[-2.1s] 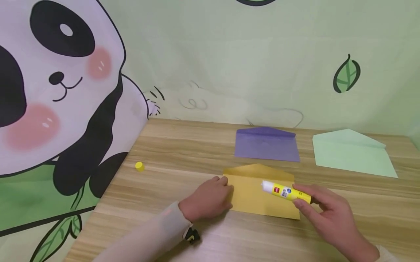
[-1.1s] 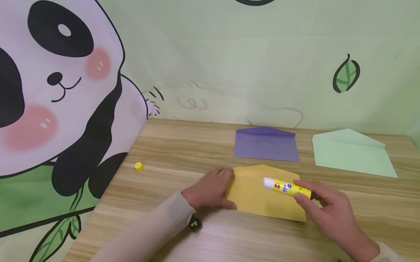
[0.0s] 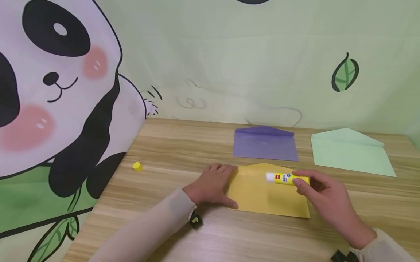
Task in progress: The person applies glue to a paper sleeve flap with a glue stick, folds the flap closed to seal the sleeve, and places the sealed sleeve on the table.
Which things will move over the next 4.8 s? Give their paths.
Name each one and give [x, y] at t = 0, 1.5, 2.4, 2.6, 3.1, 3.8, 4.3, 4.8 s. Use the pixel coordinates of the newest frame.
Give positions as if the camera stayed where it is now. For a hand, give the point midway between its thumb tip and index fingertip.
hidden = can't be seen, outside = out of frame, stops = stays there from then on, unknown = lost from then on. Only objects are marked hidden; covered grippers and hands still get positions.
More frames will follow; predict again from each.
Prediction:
yellow glue stick: [288, 179] [272, 169] [242, 170] [242, 170] [242, 170] [259, 172] [273, 173] [289, 175]
right hand: [284, 174] [266, 165] [235, 166] [234, 165] [234, 166] [249, 168] [262, 170] [277, 170]

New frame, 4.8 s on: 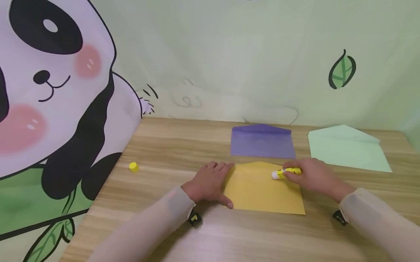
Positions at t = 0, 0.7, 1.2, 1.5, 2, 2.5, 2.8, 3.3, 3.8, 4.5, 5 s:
yellow glue stick: [287, 173] [306, 173] [290, 172] [278, 171] [255, 170] [242, 170] [241, 171] [249, 171] [268, 172] [290, 173] [301, 174]
right hand: [275, 169] [291, 169] [277, 168] [266, 168] [245, 167] [234, 167] [233, 168] [240, 168] [257, 170] [278, 170] [288, 171]

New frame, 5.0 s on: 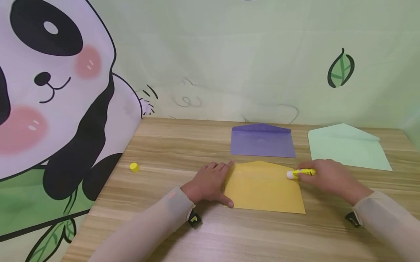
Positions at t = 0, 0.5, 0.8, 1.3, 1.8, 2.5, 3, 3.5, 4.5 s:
yellow glue stick: [301, 173] [306, 174] [308, 175] [314, 169] [308, 167] [308, 166] [308, 164] [309, 165] [311, 167]
right hand: [288, 170] [291, 170] [293, 171] [300, 163] stops

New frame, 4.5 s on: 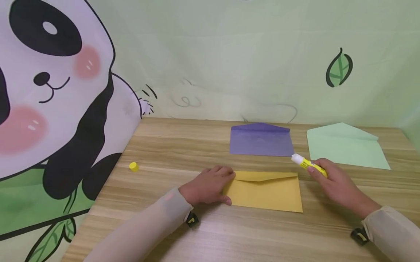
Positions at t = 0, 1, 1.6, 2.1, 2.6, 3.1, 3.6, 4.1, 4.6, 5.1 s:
left hand: [229, 184] [236, 186] [236, 183] [240, 185] [240, 187] [247, 182] [252, 182] [259, 180] [261, 182] [268, 186]

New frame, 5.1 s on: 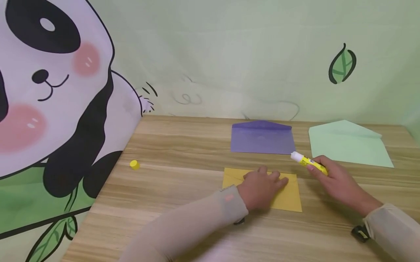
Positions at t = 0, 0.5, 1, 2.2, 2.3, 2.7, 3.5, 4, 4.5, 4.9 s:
yellow paper envelope: [261, 189] [261, 189] [261, 189] [262, 189] [262, 189] [262, 188] [263, 189] [262, 189] [252, 186] [235, 181]
left hand: [269, 184] [273, 181] [278, 181] [263, 185] [263, 185] [258, 184] [250, 181] [248, 181] [241, 179] [227, 176]

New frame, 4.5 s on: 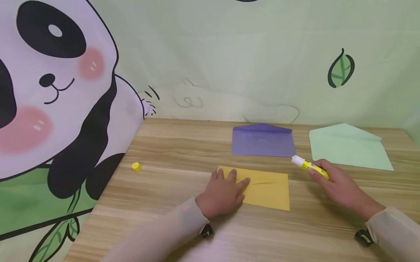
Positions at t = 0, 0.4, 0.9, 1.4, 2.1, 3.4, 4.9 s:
yellow paper envelope: [253, 188] [235, 183] [223, 180] [219, 179] [196, 167] [192, 144] [192, 142]
left hand: [242, 182] [228, 178] [220, 178] [221, 177] [205, 165] [199, 145] [218, 147]

